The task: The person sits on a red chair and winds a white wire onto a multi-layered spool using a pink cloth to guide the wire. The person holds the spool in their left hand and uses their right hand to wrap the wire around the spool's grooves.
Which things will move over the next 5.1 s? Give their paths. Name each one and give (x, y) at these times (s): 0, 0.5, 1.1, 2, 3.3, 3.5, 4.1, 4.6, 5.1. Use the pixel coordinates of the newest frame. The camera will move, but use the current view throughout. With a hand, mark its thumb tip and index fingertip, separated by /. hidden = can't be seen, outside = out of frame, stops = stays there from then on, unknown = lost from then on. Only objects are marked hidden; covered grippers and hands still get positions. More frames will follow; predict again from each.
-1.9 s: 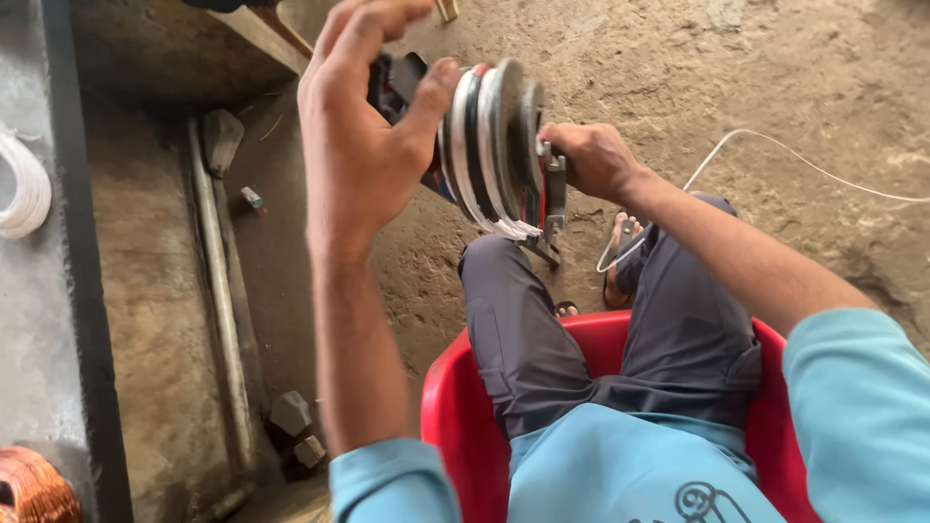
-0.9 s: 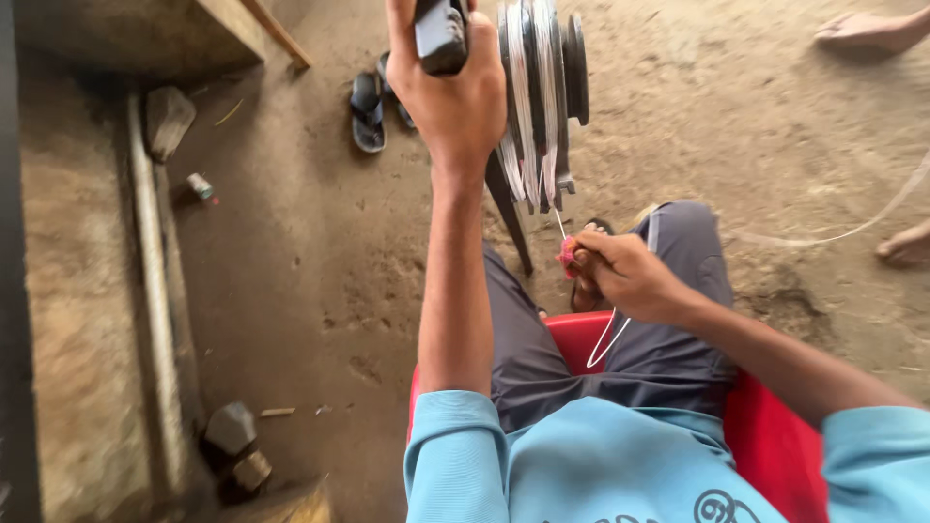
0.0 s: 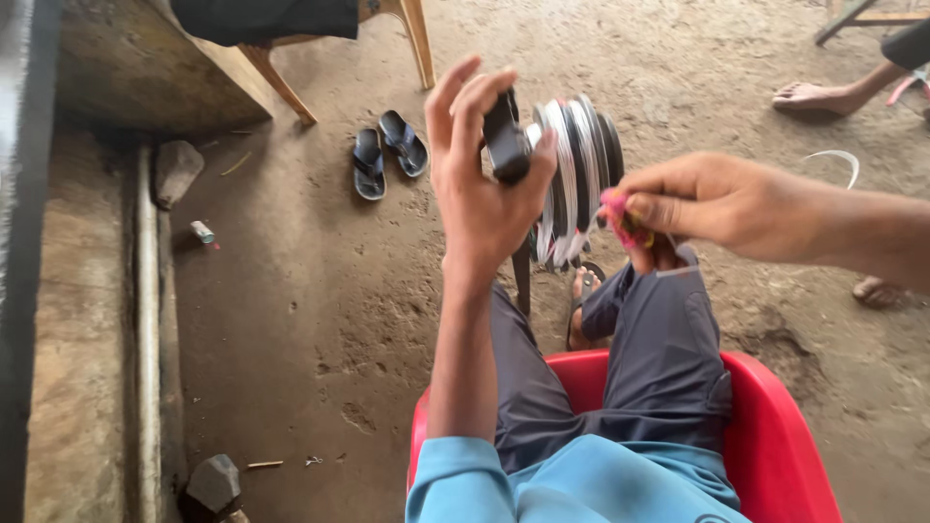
grooved spool on metal stand: (570, 174) (491, 231) (491, 231) (491, 231) (491, 231) (486, 239) (557, 242) (513, 187) (504, 136)
pink cloth: (622, 219) (576, 304) (567, 316) (559, 313) (571, 332) (593, 307) outside (550, 203) (540, 267)
white wire strand: (683, 270) (663, 337) (672, 359) (690, 402) (705, 409) (663, 350) (564, 100) (766, 227) (753, 232)
left hand: (538, 138)/(503, 78) (559, 275)/(555, 252) (621, 383)/(639, 363) (632, 421)/(612, 393) (463, 323)/(360, 280) (458, 207)/(371, 179) (522, 214)/(453, 166) (473, 170)/(402, 121) (454, 80)/(401, 31)
right hand: (633, 213)/(621, 247) (575, 290)/(580, 328) (575, 311)/(582, 347) (569, 305)/(568, 343) (582, 318)/(589, 360) (610, 303)/(616, 352) outside/(588, 8) (556, 199)/(552, 208) (553, 272)/(540, 267)

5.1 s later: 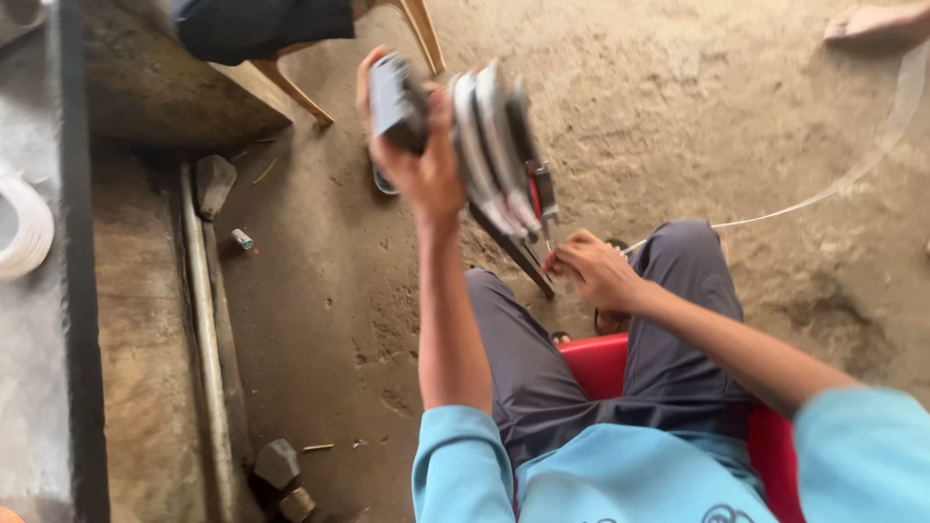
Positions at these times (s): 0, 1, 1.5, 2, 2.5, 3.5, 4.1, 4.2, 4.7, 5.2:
grooved spool on metal stand: (491, 150) (503, 201) (513, 191) (477, 208) (506, 200) (523, 231) (479, 213) (485, 204) (525, 227) (483, 193)
pink cloth: (551, 263) (558, 224) (566, 184) (556, 161) (547, 141) (530, 112) (549, 326) (547, 321) (537, 101) (538, 132)
white wire strand: (770, 215) (768, 243) hidden hidden hidden (666, 189) (705, 218) (543, 290) (538, 138) (778, 275)
left hand: (440, 99)/(385, 58) (466, 187)/(396, 148) (468, 148)/(408, 109) (435, 176)/(363, 142) (471, 175)/(411, 140) (490, 215)/(422, 177) (430, 188)/(371, 156) (441, 171)/(382, 137) (492, 207)/(427, 166) (436, 170)/(371, 135)
right hand: (564, 266)/(551, 263) (555, 218)/(543, 215) (604, 199)/(585, 218) (542, 242)/(536, 234) (599, 147)/(574, 155) (554, 114)/(563, 123) (552, 324)/(551, 322) (559, 329)/(557, 333) (562, 88)/(561, 99) (567, 261)/(559, 265)

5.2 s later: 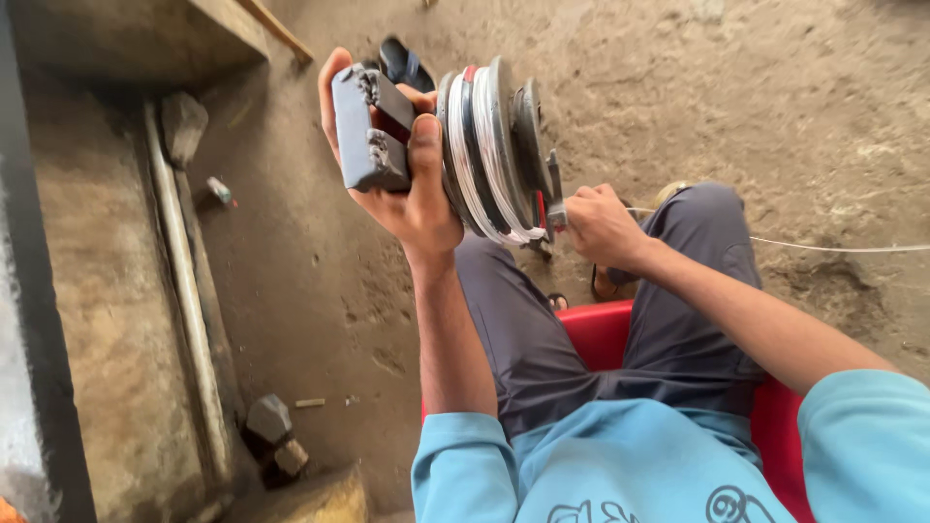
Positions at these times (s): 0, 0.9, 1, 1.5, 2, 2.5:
grooved spool on metal stand: (487, 151) (532, 188) (533, 199) (471, 166) (566, 160) (500, 153)
pink cloth: (556, 71) (562, 187) (530, 70) (573, 148) (624, 241) hidden
left hand: (427, 119)/(345, 70) (470, 126)/(394, 65) (484, 149)/(406, 88) (402, 139)/(324, 89) (506, 102)/(443, 43) (451, 129)/(359, 72)
right hand: (572, 224)/(563, 229) (596, 207)/(584, 225) (569, 85)/(556, 94) (548, 234)/(550, 231) (668, 260)/(657, 291) (542, 148)/(541, 142)

